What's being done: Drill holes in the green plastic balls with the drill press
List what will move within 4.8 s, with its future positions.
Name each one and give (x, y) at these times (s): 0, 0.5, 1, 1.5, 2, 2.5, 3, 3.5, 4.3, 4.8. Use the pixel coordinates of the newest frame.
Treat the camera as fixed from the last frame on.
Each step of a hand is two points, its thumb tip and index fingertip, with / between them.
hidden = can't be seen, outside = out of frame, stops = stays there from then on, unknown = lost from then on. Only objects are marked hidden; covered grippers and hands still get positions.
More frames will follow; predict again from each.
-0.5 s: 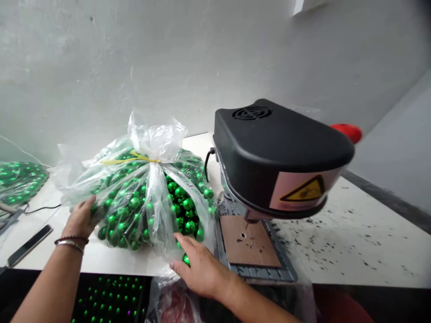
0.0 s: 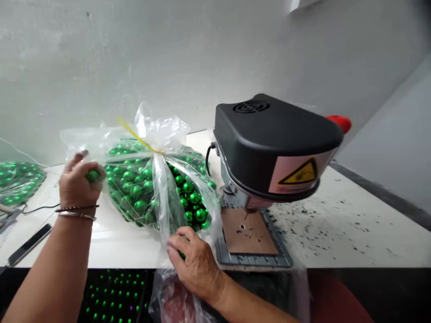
clear plastic bag of green balls: (150, 184) (144, 192) (140, 192) (136, 192) (131, 181) (131, 186) (130, 187) (131, 202) stops
left hand: (102, 172)/(97, 159) (123, 197)/(95, 194) (136, 204)/(135, 198) (177, 217)/(170, 202) (157, 201)/(157, 189) (185, 227)/(180, 213) (176, 226)/(180, 202) (199, 248)/(191, 222) (210, 252)/(214, 254) (174, 220)/(155, 205)
right hand: (173, 247)/(168, 245) (174, 262)/(170, 261) (203, 231)/(206, 208) (191, 206)/(204, 193) (178, 191)/(184, 185) (198, 206)/(201, 195) (191, 194)/(196, 189) (203, 199)/(201, 194) (204, 223)/(198, 206) (204, 226)/(196, 208)

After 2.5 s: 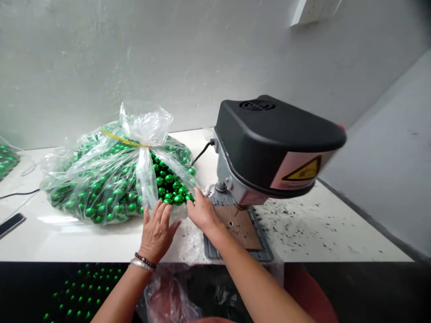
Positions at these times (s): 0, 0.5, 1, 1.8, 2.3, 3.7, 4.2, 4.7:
clear plastic bag of green balls: (121, 175) (120, 176) (121, 191) (123, 193) stops
shiny green plastic ball: hidden hidden hidden hidden hidden (226, 237) (229, 222) (233, 222)
left hand: (175, 219)/(171, 205) (166, 218)/(172, 195) (188, 240)/(181, 215) (198, 244)/(202, 247) (165, 213)/(146, 196) (235, 238)/(227, 228) (238, 228)/(224, 214) (240, 230)/(230, 214)
right hand: (189, 200)/(193, 189) (183, 189)/(188, 184) (196, 194)/(193, 189) (194, 217)/(189, 200) (194, 219)/(187, 202) (257, 256)/(257, 230) (291, 253)/(280, 242) (291, 252)/(280, 242)

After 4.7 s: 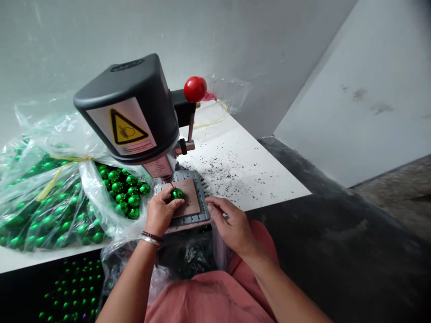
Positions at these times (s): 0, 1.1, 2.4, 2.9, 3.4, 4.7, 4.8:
drill press lever with red knob: (195, 90) (195, 94) (206, 100) (208, 106) (216, 151) (210, 146) (212, 145)
left hand: (181, 200)/(176, 188) (182, 200)/(178, 190) (173, 197)/(173, 189) (180, 199)/(177, 188) unknown
right hand: (211, 208)/(205, 202) (167, 68)/(186, 101) (188, 82)/(187, 85) (189, 88)/(188, 95) (193, 137)/(205, 152) (194, 138)/(200, 148) (193, 133)/(198, 144)

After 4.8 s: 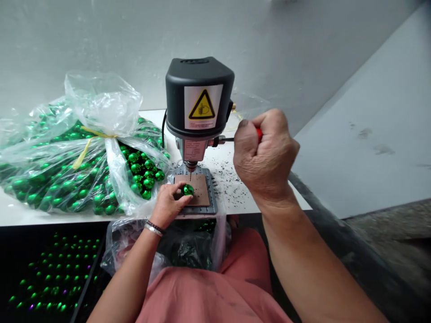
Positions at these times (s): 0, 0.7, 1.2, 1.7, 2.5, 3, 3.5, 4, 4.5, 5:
drill press lever with red knob: (256, 135) (255, 137) (256, 137) (255, 138) (257, 138) (255, 138) (255, 105) (245, 83) (247, 81) (256, 103)
shiny green plastic ball: hidden hidden hidden (175, 180) (184, 186) (188, 183) (186, 184) (188, 182) stops
left hand: (189, 198)/(188, 186) (157, 184)/(156, 172) (160, 185)/(165, 179) (174, 179)/(177, 180) (185, 190)/(182, 182) (189, 186)/(189, 178) (187, 186)/(184, 178) (189, 184)/(186, 177) (190, 184)/(187, 177) (192, 188)/(187, 178)
right hand: (247, 121)/(245, 133) (245, 125)/(243, 136) (246, 125)/(244, 136) (246, 126)/(243, 136) (249, 124)/(248, 136) (250, 125)/(246, 135) (252, 93)/(242, 101) (239, 73)/(249, 82) (239, 69)/(252, 80) (250, 92)/(243, 100)

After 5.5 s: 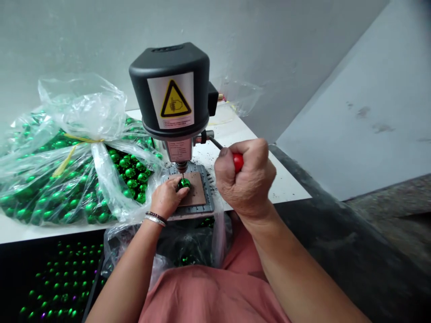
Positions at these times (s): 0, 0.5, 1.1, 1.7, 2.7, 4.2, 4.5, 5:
drill press lever with red knob: (236, 161) (232, 172) (227, 180) (240, 128) (241, 111) (242, 114) (241, 114) (230, 70)
shiny green plastic ball: (185, 185) (184, 185) (185, 185) (182, 184) (177, 203) hidden hidden hidden
shiny green plastic ball: hidden hidden hidden hidden (163, 214) (172, 201) (177, 188) (182, 185)
left hand: (187, 189)/(183, 179) (186, 188)/(183, 179) (186, 189)/(183, 179) (185, 188)/(185, 180) (178, 210)/(177, 194) (174, 204)/(175, 195) (181, 191)/(179, 185) (185, 189)/(180, 180)
right hand: (225, 154)/(229, 159) (221, 165)/(224, 165) (218, 173)/(221, 173) (230, 117)/(232, 130) (226, 102)/(235, 116) (226, 106)/(236, 118) (228, 106)/(235, 116) (222, 63)/(231, 73)

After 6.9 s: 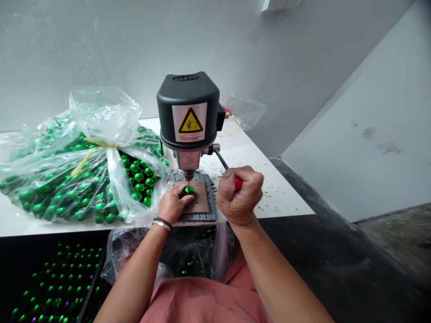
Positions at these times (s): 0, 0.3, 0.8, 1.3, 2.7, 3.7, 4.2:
drill press lever with red knob: (237, 183) (234, 189) (229, 189) (245, 144) (237, 110) (230, 109) (230, 109)
right hand: (224, 176)/(229, 175) (223, 182)/(226, 180) (220, 183)/(223, 183) (232, 137)/(237, 146) (229, 98)/(236, 113) (235, 96)/(228, 100) (223, 109)/(218, 117)

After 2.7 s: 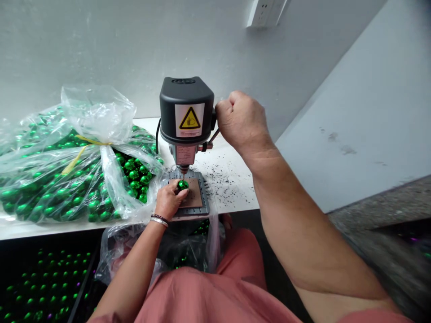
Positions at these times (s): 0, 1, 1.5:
right hand: (222, 100)/(227, 114) (225, 99)/(219, 102) (215, 110)/(211, 118)

